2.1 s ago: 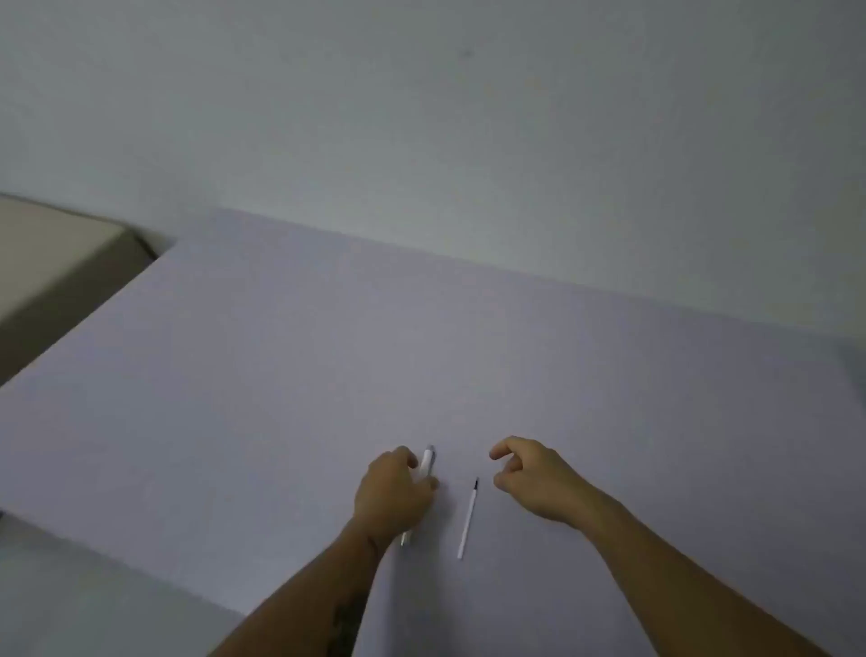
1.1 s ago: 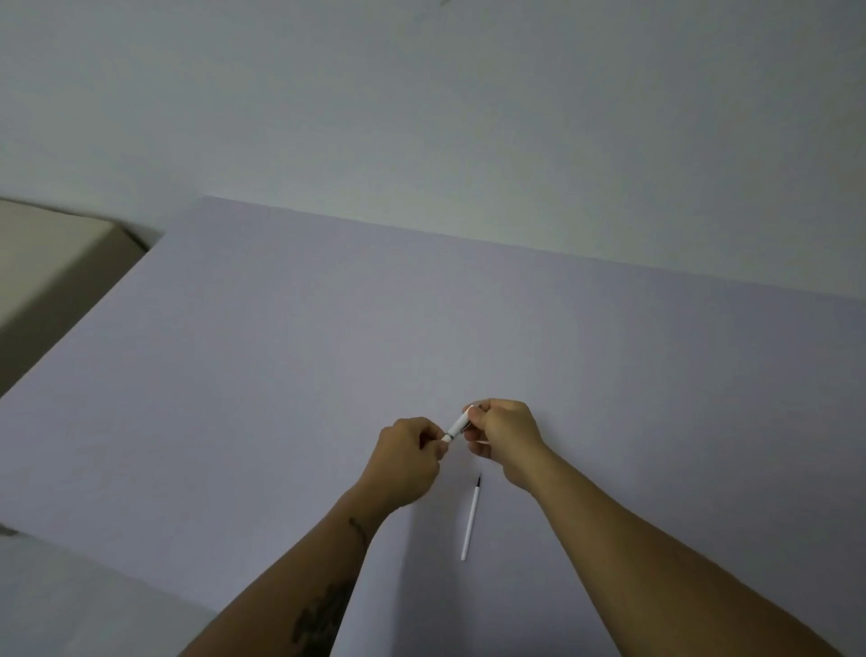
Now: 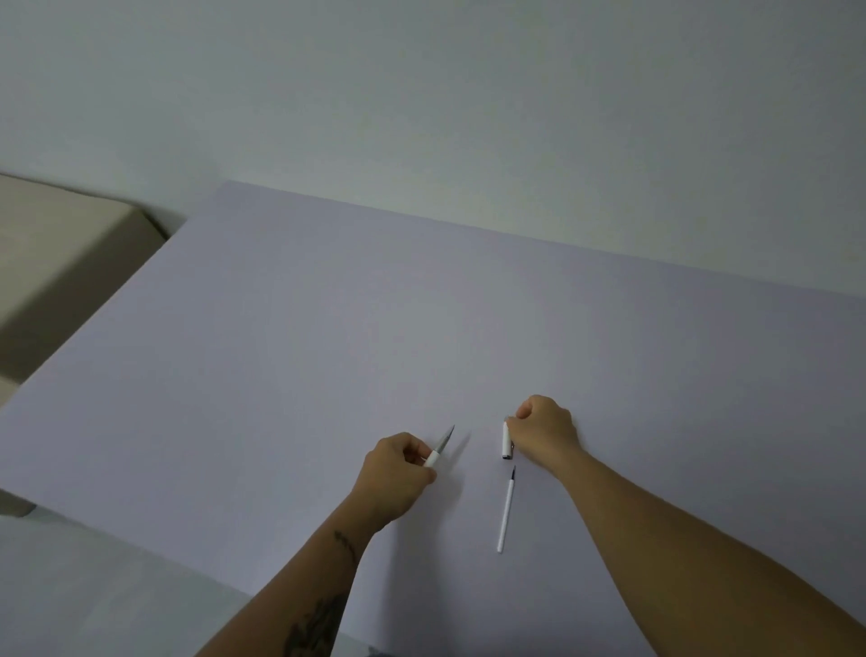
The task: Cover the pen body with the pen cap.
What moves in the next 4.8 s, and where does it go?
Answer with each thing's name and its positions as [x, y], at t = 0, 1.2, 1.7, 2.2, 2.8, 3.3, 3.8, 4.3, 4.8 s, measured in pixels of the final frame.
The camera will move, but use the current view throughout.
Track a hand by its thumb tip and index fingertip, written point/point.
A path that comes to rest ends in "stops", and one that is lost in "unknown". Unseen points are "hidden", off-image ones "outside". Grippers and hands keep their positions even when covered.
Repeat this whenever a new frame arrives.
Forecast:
white pen barrel: [429, 463] [430, 452] [418, 446] [419, 445] [409, 447] [397, 455] [403, 452] [387, 451] [381, 451]
silver conical pen tip: [445, 439] [455, 441] [443, 442] [441, 443] [438, 441] [433, 438] [432, 434] [418, 427] [412, 429]
left hand: [429, 474]/[430, 464] [422, 447]/[433, 456] [406, 441]/[420, 445] [406, 436]/[421, 440] [395, 437]/[407, 454] [390, 441]/[411, 453] [403, 453]/[414, 457] [386, 440]/[403, 457] [384, 442]/[391, 462]
right hand: [516, 424]/[518, 424] [464, 442]/[445, 435] [453, 439]/[444, 444] [449, 438]/[441, 441] [440, 449]/[442, 426] [437, 452]/[427, 432] [437, 434]/[430, 431] [418, 429]/[413, 426] [412, 434]/[407, 423]

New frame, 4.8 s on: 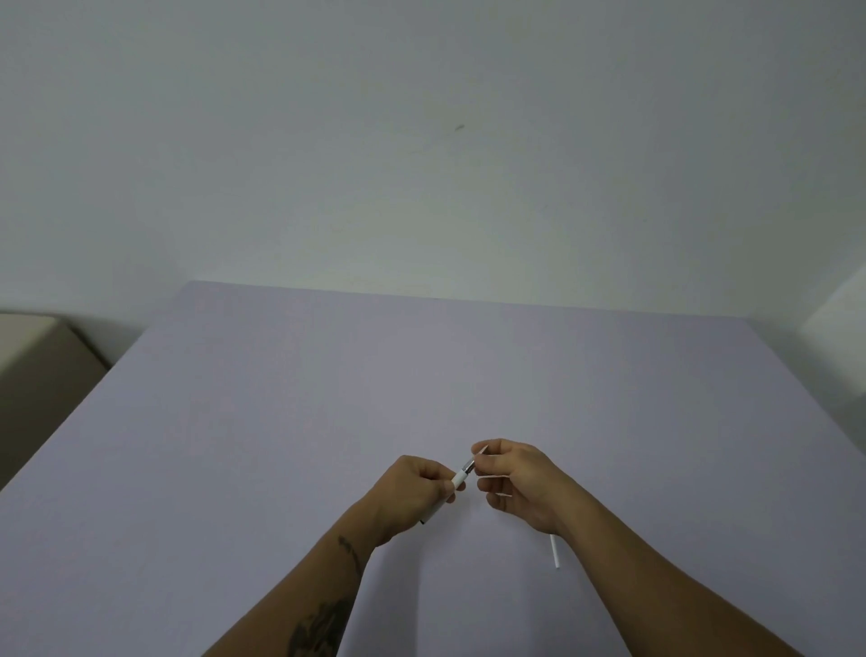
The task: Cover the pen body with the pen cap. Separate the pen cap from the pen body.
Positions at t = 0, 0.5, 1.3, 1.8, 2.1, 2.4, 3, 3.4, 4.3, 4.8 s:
white pen barrel: [451, 489] [453, 489] [450, 489] [460, 482] [462, 481] [463, 479] [471, 474] [482, 474] [466, 479] [493, 489]
silver conical pen tip: [474, 461] [474, 465] [477, 461] [479, 461] [490, 450] [493, 446] [535, 427] [544, 466] [510, 464] [511, 467]
clear ink cartridge with black and yellow section: hidden hidden hidden hidden hidden [479, 463] [486, 455] [489, 455] [463, 468] [505, 468]
left hand: [448, 481]/[464, 495] [450, 484]/[464, 494] [454, 485]/[464, 490] [459, 482]/[468, 486] [466, 478]/[476, 482] [464, 477]/[474, 480] [472, 475]/[480, 478] [481, 474]/[489, 479] [465, 481]/[474, 484] [493, 492]/[495, 495]
right hand: [476, 464]/[467, 458] [471, 466]/[465, 464] [481, 465]/[467, 459] [482, 456]/[474, 463] [497, 457]/[480, 448] [496, 441]/[489, 445] [541, 426]/[533, 426] [542, 468]/[543, 466] [516, 464]/[518, 459] [517, 455]/[509, 461]

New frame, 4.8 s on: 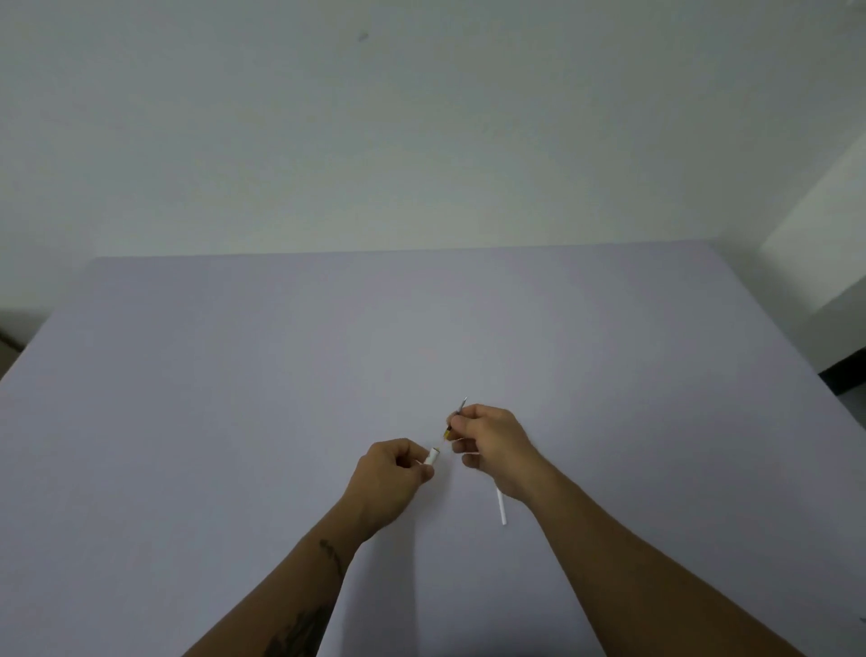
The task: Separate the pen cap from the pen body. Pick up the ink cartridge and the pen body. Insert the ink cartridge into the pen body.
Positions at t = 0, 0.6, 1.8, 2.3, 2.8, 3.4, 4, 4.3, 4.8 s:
white pen barrel: [429, 461] [411, 485] [413, 482] [408, 478] [403, 456] [384, 437] [378, 452] [374, 457] [365, 453]
silver conical pen tip: [454, 431] [454, 435] [454, 435] [454, 435] [454, 435] [435, 414] [415, 391] [404, 410] [392, 429]
clear ink cartridge with black and yellow section: [449, 432] [482, 484] [475, 491] stops
white ink cartridge: [501, 504] hidden [481, 442] [438, 432] [410, 425] [393, 412] [389, 425] [388, 432] hidden
left hand: [428, 464]/[431, 467] [402, 495]/[417, 495] [401, 496]/[409, 493] [400, 489]/[411, 483] [396, 469]/[397, 465] [383, 450]/[385, 443] [375, 466]/[378, 459] [372, 469]/[377, 460] [355, 455]/[371, 450]
right hand: [454, 422]/[447, 428] [485, 476]/[482, 475] [479, 455]/[486, 465] [441, 433]/[442, 443] [476, 439]/[464, 426] [449, 435]/[452, 432] [427, 391]/[419, 391] [423, 405]/[411, 402] [405, 427]/[394, 428]

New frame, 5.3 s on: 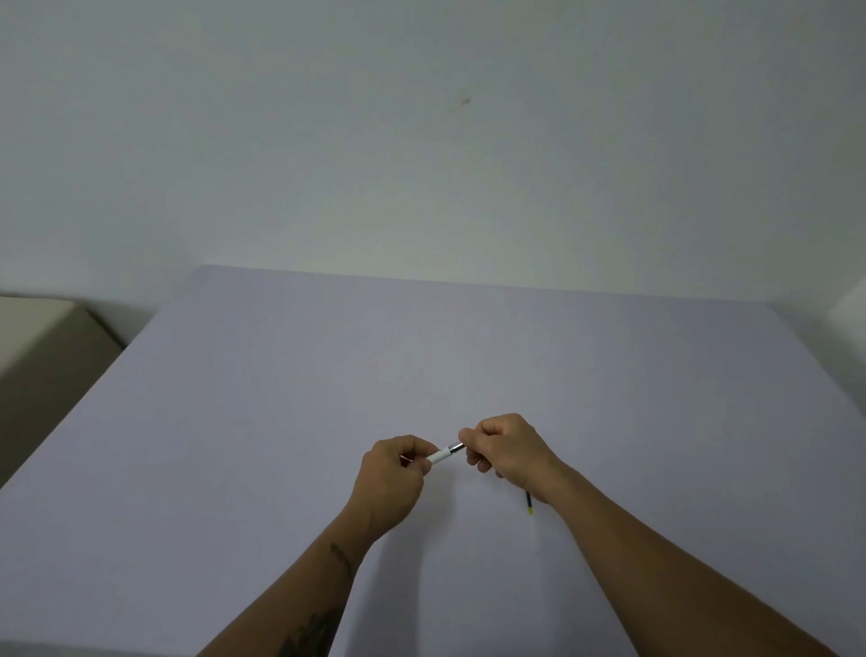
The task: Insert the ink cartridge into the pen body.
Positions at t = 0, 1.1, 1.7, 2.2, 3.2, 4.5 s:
white pen barrel: [436, 458] [450, 459] [457, 458] [449, 459] [452, 464] [454, 471]
silver conical pen tip: [459, 446] [471, 436] [476, 437] [467, 434] [471, 441] [472, 447]
left hand: [421, 458]/[438, 455] [439, 463]/[451, 462] [446, 465]/[457, 464] [438, 470]/[447, 468] [444, 474]/[450, 471] [444, 482]/[454, 480]
right hand: [463, 432]/[467, 458] [477, 436]/[464, 433] [473, 432]/[469, 439] [473, 438]/[456, 430] [464, 440]/[458, 443] [468, 441]/[464, 450]

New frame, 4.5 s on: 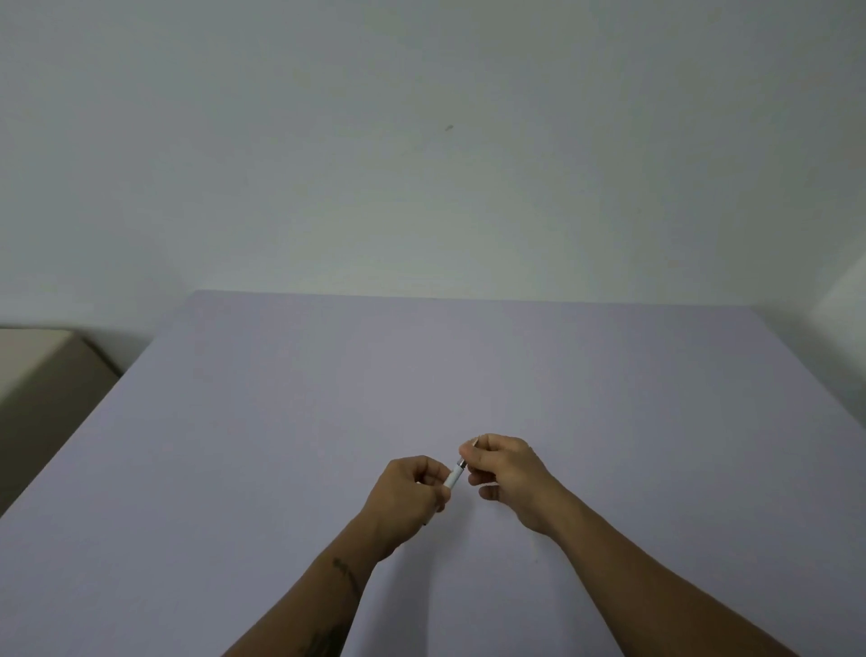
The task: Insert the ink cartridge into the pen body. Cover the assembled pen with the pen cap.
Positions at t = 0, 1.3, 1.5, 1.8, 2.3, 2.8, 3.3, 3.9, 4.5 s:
white pen barrel: [451, 481] [444, 476] [445, 473] [447, 471] [447, 472] [445, 473] [451, 471] [464, 484] [476, 472]
silver conical pen tip: [467, 456] [465, 460] [467, 456] [467, 454] [468, 453] [468, 454] [469, 456] [481, 444] [488, 438]
left hand: [441, 492]/[450, 489] [440, 488]/[443, 478] [437, 479]/[446, 476] [438, 473]/[447, 476] [440, 478]/[446, 476] [438, 479]/[444, 476] [439, 477]/[448, 477] [459, 483]/[472, 482] [476, 475]/[481, 473]
right hand: [463, 450]/[459, 460] [460, 451]/[465, 466] [463, 452]/[453, 449] [464, 455]/[457, 455] [464, 460]/[450, 450] [464, 460]/[452, 449] [464, 452]/[461, 457] [508, 469]/[502, 449] [529, 447]/[544, 454]

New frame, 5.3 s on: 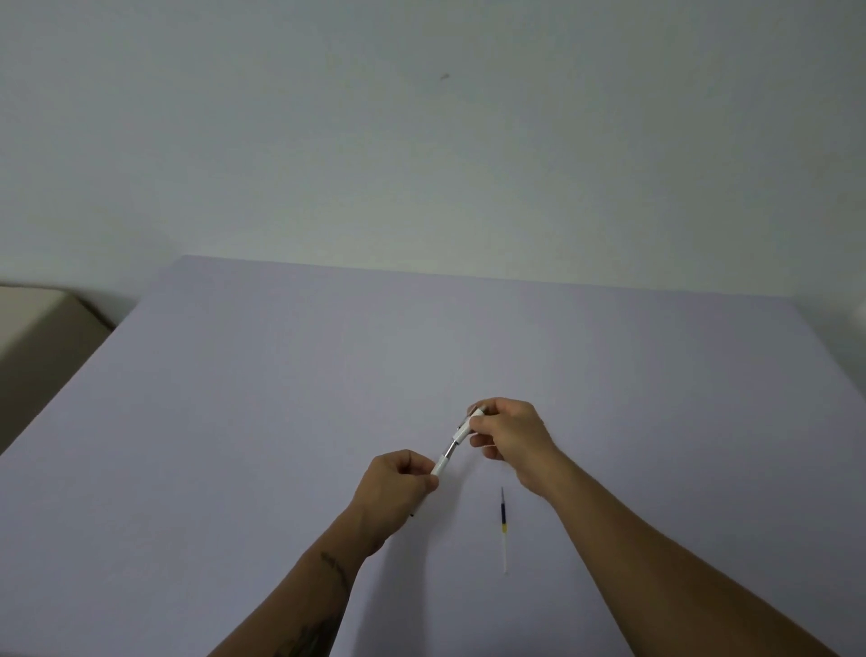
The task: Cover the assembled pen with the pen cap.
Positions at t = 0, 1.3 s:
white pen barrel: [433, 477] [463, 516]
white pen cap: [468, 425] [467, 455]
left hand: [433, 480]/[438, 479] [402, 507]/[391, 462]
right hand: [477, 423]/[465, 418] [470, 473]/[465, 447]

